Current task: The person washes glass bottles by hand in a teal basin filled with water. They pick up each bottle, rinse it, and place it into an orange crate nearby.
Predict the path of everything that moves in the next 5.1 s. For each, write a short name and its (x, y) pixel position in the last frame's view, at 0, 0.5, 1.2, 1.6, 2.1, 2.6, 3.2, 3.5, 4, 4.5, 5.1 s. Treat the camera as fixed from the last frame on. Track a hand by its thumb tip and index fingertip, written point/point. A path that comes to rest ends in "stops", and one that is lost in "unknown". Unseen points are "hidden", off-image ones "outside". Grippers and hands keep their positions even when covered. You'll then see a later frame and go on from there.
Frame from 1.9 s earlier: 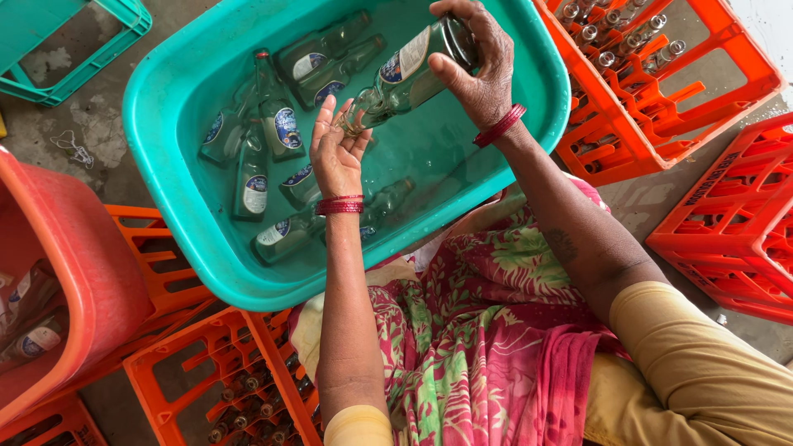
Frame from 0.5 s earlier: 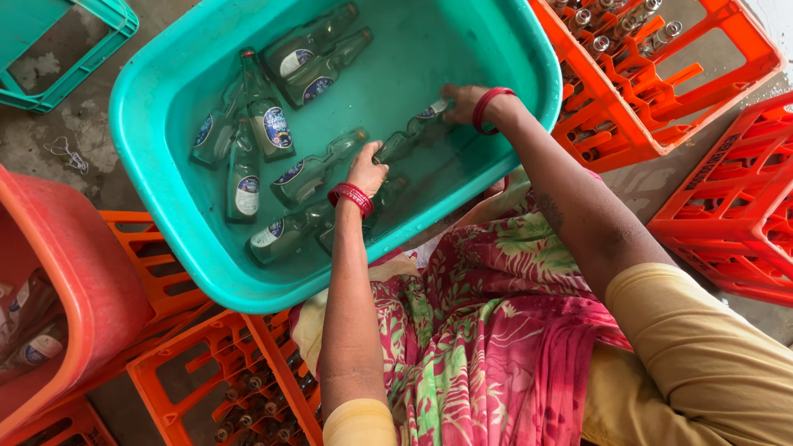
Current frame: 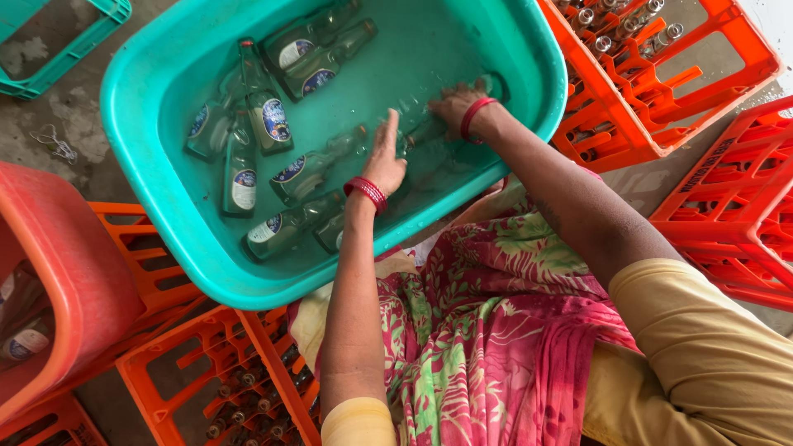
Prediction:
clear glass bottle with blue and white label: (444, 120) (451, 106) (453, 106) (453, 104) (456, 104) (453, 99) (400, 73) outside (436, 30) (460, 89) (410, 59)
left hand: (403, 157)/(387, 103) (339, 129)/(290, 92) (348, 131)/(302, 95) (350, 130)/(304, 94) (353, 128)/(308, 92) (339, 123)/(289, 88) (323, 115)/(270, 82) (319, 109)/(264, 78) (376, 90)/(342, 52) (409, 63)/(434, 58) (354, 56)/(383, 43)
right hand: (445, 143)/(426, 109) (439, 131)/(434, 98) (441, 131)/(433, 99) (442, 128)/(435, 97) (445, 128)/(436, 98) (448, 121)/(438, 85) (381, 79)/(387, 48) outside (424, 37)/(406, 8) (434, 106)/(411, 63) (479, 67)/(471, 8)

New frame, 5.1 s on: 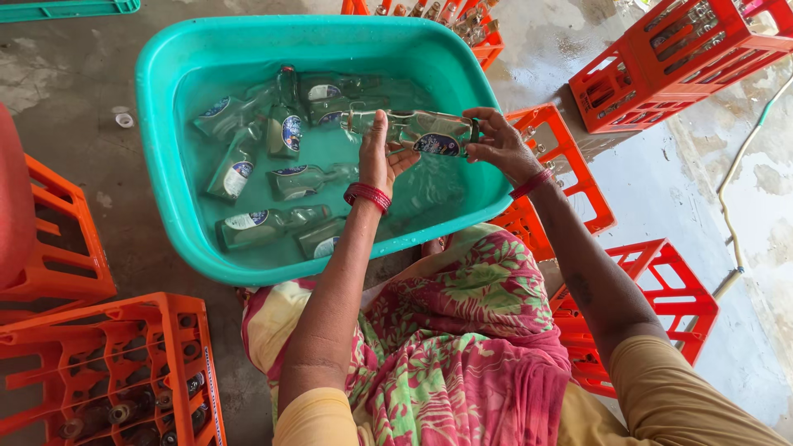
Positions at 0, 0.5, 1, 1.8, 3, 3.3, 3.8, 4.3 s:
clear glass bottle with blue and white label: (415, 131) (434, 121) (443, 121) (451, 118) (454, 127) (452, 127) (404, 123) outside
left hand: (377, 113)/(391, 117) (405, 124)/(412, 114) (417, 131)/(421, 116) (422, 133)/(424, 104) (418, 145)/(419, 109) (403, 132)/(410, 105) (353, 113)/(359, 92) outside
right hand: (468, 151)/(466, 114) (495, 135)/(491, 100) (505, 136)/(503, 99) (513, 137)/(516, 92) (509, 159)/(512, 123) (508, 165)/(510, 131) (463, 170)/(483, 130) (405, 183)/(403, 181)

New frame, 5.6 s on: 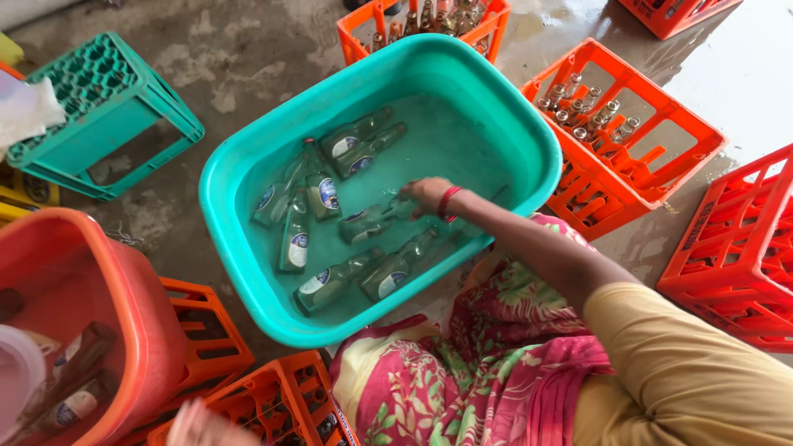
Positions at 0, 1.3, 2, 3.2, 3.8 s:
clear glass bottle with label and rusty mouth: (374, 218) (368, 204) (386, 219) (394, 216) (380, 204)
left hand: (222, 370)/(212, 367) (349, 194)/(347, 200) (386, 239)/(378, 217) (390, 239)/(385, 215) (359, 214)/(345, 200)
right hand: (409, 218)/(395, 195) (389, 222)/(371, 191) (395, 233)/(384, 209) (406, 214)/(385, 196) (398, 219)/(383, 189)

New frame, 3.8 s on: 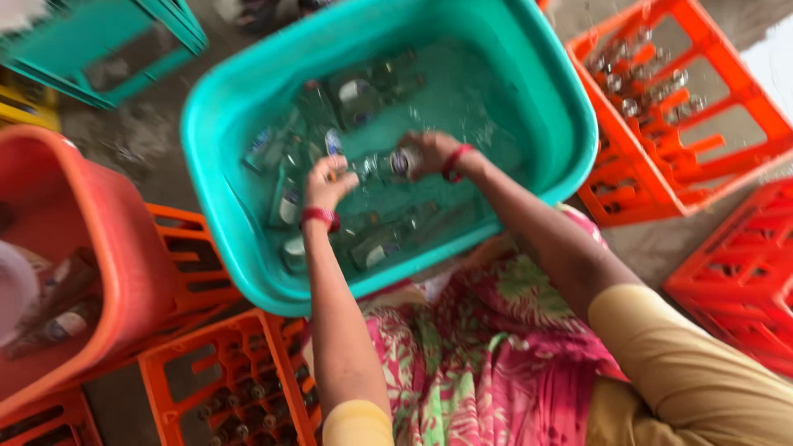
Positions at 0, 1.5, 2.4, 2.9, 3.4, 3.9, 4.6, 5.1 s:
clear glass bottle with label and rusty mouth: (384, 165) (440, 71) (444, 71) (444, 71) (445, 73) (443, 74) (421, 105) (420, 87)
left hand: (361, 170)/(348, 151) (384, 121)/(340, 90) (390, 134)/(344, 85) (390, 135)/(346, 87) (393, 138)/(349, 91) (393, 140)/(349, 95) (365, 120)/(345, 102) (328, 128)/(337, 109)
right hand: (403, 182)/(391, 145) (494, 68)/outside (498, 71)/outside (496, 71)/outside (494, 71)/outside (490, 70)/outside (477, 69)/(457, 91) (476, 59)/(475, 46)

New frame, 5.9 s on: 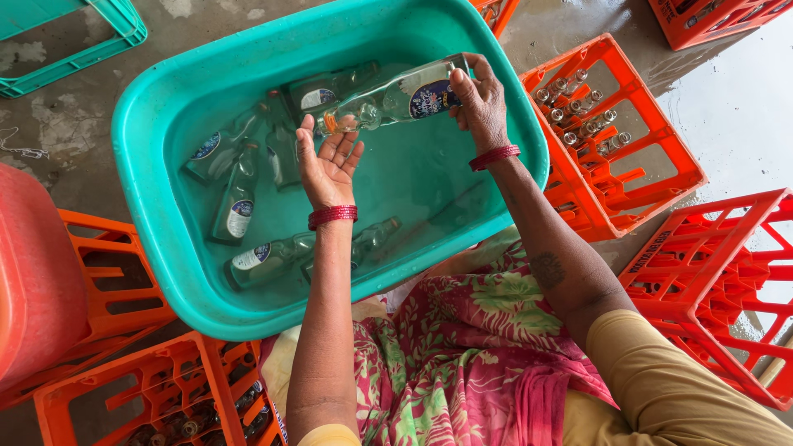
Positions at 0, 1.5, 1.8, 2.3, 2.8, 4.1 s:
clear glass bottle with label and rusty mouth: (396, 97) (422, 104) (420, 114) (367, 110) (359, 116) outside
left hand: (297, 134)/(310, 113) (341, 128)/(355, 122) (343, 129)/(362, 128) (303, 125)/(279, 98) (290, 130)/(266, 95) outside
right hand: (457, 71)/(454, 62) (452, 100)/(464, 52) (433, 128)/(448, 61) (432, 132)/(419, 58) (411, 137)/(407, 77) (383, 213)/(371, 195)

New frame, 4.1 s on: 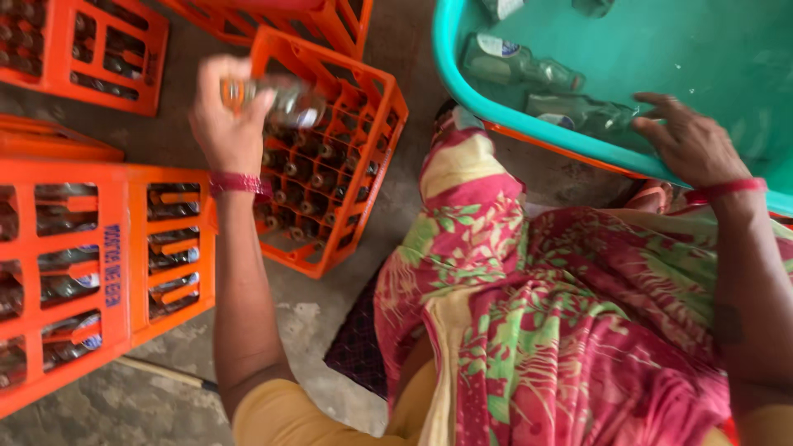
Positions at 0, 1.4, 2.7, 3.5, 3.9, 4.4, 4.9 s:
clear glass bottle with blue and white label: (580, 116) (552, 139) (623, 51) (588, 87) (601, 104) (598, 83) (759, 12)
left hand: (271, 96)/(245, 71) (419, 35)/(418, 34) (611, 24)/(590, 26) (576, 59)/(555, 52) (587, 62)/(584, 50) (565, 111)/(567, 70) (633, 56)/outside
right hand: (635, 126)/(639, 99) (570, 162)/(569, 124) (609, 72)/(639, 34) (578, 99)/(600, 58) (573, 99)/(596, 52) (607, 95)/(609, 50) outside

